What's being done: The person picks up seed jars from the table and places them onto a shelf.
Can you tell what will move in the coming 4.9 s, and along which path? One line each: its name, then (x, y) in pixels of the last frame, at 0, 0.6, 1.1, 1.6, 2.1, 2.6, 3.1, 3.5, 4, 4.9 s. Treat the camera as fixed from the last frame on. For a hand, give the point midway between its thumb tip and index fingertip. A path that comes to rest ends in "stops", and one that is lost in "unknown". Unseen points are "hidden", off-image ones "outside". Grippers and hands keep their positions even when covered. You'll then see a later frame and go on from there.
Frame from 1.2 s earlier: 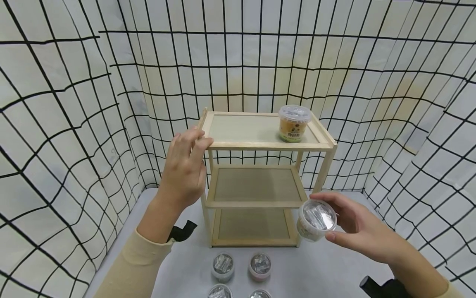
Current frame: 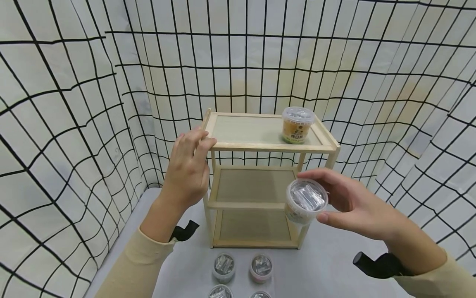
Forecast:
clear seed jar with yellow-green label: (306, 200) (294, 183) (280, 166) (266, 149) (253, 130) (243, 116) (241, 113) (240, 118) (239, 120) (238, 123)
right hand: (298, 195) (286, 180) (271, 161) (257, 143) (244, 124) (235, 108) (233, 106) (231, 111) (229, 114) (227, 110)

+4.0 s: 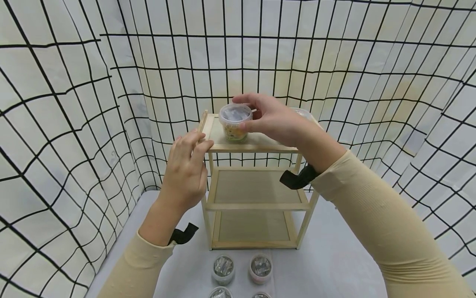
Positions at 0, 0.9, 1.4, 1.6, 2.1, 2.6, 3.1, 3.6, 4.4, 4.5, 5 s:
right hand: (226, 115) (224, 111) (222, 105) (222, 102) (220, 105) (223, 107) (225, 109) (227, 108) (227, 108) stops

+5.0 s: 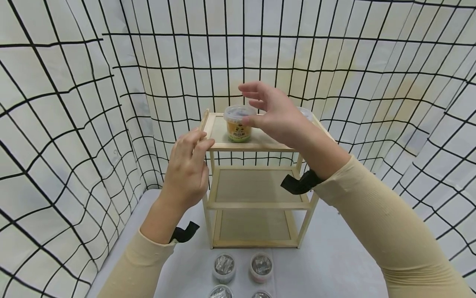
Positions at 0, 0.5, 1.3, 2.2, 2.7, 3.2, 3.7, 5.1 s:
right hand: (231, 105) (237, 104) (246, 123) (262, 181) (274, 202) (282, 218) (280, 234) (261, 262)

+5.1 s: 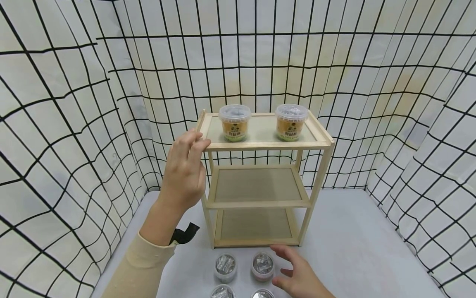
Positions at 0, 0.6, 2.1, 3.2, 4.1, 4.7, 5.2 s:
clear seed jar with red label: (263, 267) (263, 267) (261, 266) (265, 262) (273, 252) (276, 236) (279, 227)
right hand: (261, 261) (255, 264) (250, 260) (254, 256) (265, 246) (272, 232) (274, 223)

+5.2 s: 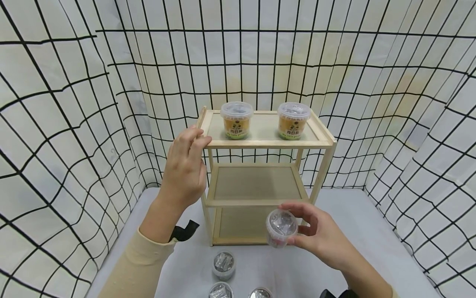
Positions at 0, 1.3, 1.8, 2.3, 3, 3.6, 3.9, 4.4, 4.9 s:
clear seed jar with red label: (281, 228) (281, 198) (281, 190) (278, 183) stops
right hand: (274, 223) (274, 193) (272, 184) (269, 178) (270, 175) (271, 175) (268, 175) stops

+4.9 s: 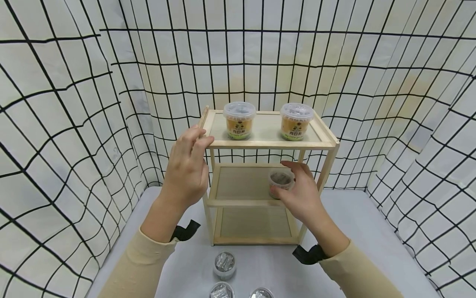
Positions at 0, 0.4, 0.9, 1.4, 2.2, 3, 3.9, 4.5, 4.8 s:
right hand: (267, 175) (268, 173) (268, 174) (272, 175) (275, 179) (276, 178) (280, 180) (280, 202) (276, 217)

